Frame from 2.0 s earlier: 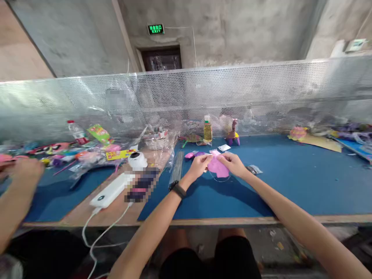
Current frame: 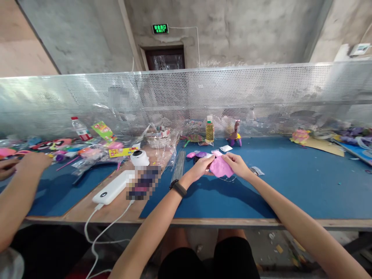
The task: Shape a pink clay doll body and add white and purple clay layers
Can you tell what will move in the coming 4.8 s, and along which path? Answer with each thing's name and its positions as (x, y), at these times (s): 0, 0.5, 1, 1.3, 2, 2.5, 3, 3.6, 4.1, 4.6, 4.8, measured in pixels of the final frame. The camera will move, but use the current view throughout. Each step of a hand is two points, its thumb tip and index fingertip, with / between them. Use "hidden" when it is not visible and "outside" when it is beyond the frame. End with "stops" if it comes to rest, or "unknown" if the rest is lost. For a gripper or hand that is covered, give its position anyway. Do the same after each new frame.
pink clay sheet on wire frame: (220, 167) (219, 169) (218, 171) (217, 171) (216, 169) (215, 171) (214, 170) (217, 171) (215, 171) (214, 174) (214, 174)
right hand: (223, 156)/(223, 163) (220, 161)/(224, 166) (219, 165)/(223, 169) (220, 162)/(222, 168) (219, 161)/(219, 161) (219, 163)/(218, 162) (220, 165)/(218, 157) (220, 160)/(221, 163) (222, 158)/(221, 160) (219, 161)/(218, 162) (221, 160)/(217, 161)

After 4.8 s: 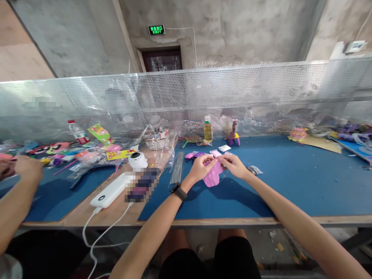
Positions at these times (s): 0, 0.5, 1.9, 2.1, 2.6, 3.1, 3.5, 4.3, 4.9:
pink clay sheet on wire frame: (212, 174) (213, 173) (214, 172) (213, 168) (213, 165) (213, 162) (212, 159) (215, 153) (216, 152)
left hand: (217, 161)/(217, 161) (216, 160)/(218, 160) (217, 162)/(212, 166) (214, 160)/(210, 163) (216, 163)/(215, 161) (217, 166)/(216, 162) (217, 166)/(214, 162) (216, 161)/(215, 164) (212, 156)/(216, 153)
right hand: (219, 160)/(216, 161) (217, 162)/(218, 165) (217, 162)/(217, 166) (216, 168)/(217, 167) (217, 165)/(218, 165) (219, 162)/(219, 164) (218, 163)/(223, 166) (218, 162)/(217, 160) (216, 166)/(212, 159)

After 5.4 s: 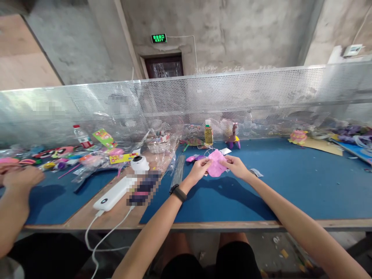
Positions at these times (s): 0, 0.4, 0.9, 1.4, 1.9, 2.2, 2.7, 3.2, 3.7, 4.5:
pink clay sheet on wire frame: (216, 164) (216, 164) (216, 160) (217, 161) (218, 164) (217, 163) (220, 157) stops
left hand: (213, 160)/(213, 163) (216, 164)/(214, 160) (218, 168)/(215, 165) (217, 165)/(214, 167) (217, 165)/(213, 167) (217, 165)/(212, 171) (217, 163)/(215, 164) (219, 167)/(217, 164) stops
right hand: (220, 162)/(220, 164) (219, 163)/(219, 164) (217, 169)/(217, 168) (216, 171)/(216, 170) (218, 174)/(216, 176) (217, 174)/(215, 175) (218, 164)/(217, 163) (219, 163)/(219, 162) (215, 170)/(217, 161) (216, 170)/(217, 166)

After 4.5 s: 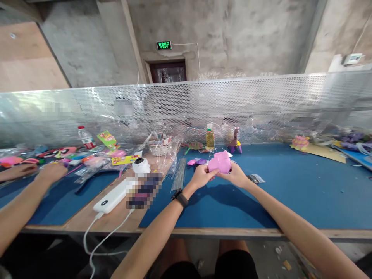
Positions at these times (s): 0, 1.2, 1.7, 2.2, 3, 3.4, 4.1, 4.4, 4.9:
pink clay sheet on wire frame: (220, 163) (221, 162) (221, 166) (221, 167) (220, 173) (220, 174) (218, 175) (218, 175) (215, 174)
left hand: (220, 170)/(216, 175) (220, 171)/(217, 172) (220, 171)/(216, 175) (219, 168)/(216, 172) (216, 165)/(216, 168) (218, 168)/(218, 169) (215, 165)/(216, 168) (215, 164)/(215, 166) (212, 161)/(213, 164)
right hand: (217, 175)/(219, 170) (219, 169)/(219, 171) (221, 167)/(225, 172) (221, 166)/(227, 173) (220, 169)/(224, 175) (221, 166)/(228, 174) (221, 167)/(217, 165) stops

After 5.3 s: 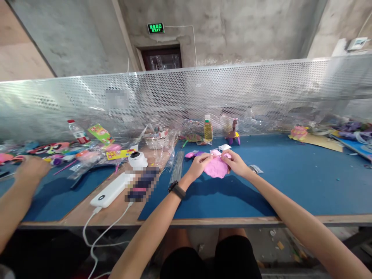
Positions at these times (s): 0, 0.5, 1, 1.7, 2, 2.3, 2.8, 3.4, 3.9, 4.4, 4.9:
pink clay sheet on wire frame: (216, 168) (213, 169) (212, 165) (214, 164) (215, 163) (214, 162) (212, 160) (213, 161) stops
left hand: (213, 157)/(217, 158) (210, 156)/(210, 163) (208, 152)/(210, 158) (214, 159)/(214, 158) (216, 161)/(215, 161) (216, 160)/(211, 165) (210, 153)/(210, 158) (210, 152)/(207, 160) (210, 153)/(211, 157) stops
right hand: (221, 157)/(221, 157) (217, 163)/(217, 165) unknown

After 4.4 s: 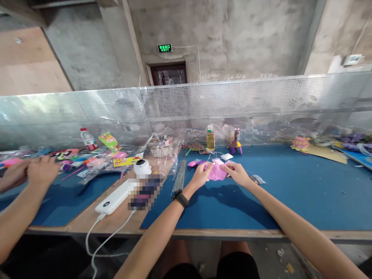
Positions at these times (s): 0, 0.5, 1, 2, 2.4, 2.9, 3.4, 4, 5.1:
left hand: (214, 163)/(215, 167) (213, 163)/(214, 167) (213, 164)/(215, 167) (211, 166)/(213, 162) (210, 175)/(208, 166) (213, 179)/(210, 168) (205, 163)/(205, 154) (215, 166)/(215, 168) (220, 173)/(219, 172)
right hand: (220, 167)/(223, 173) (224, 164)/(222, 166) (221, 169)/(218, 171) (222, 167)/(221, 169) (222, 170)/(224, 172) (227, 165)/(226, 168) (224, 169)/(224, 168) (221, 168)/(219, 167) (217, 178)/(223, 182)

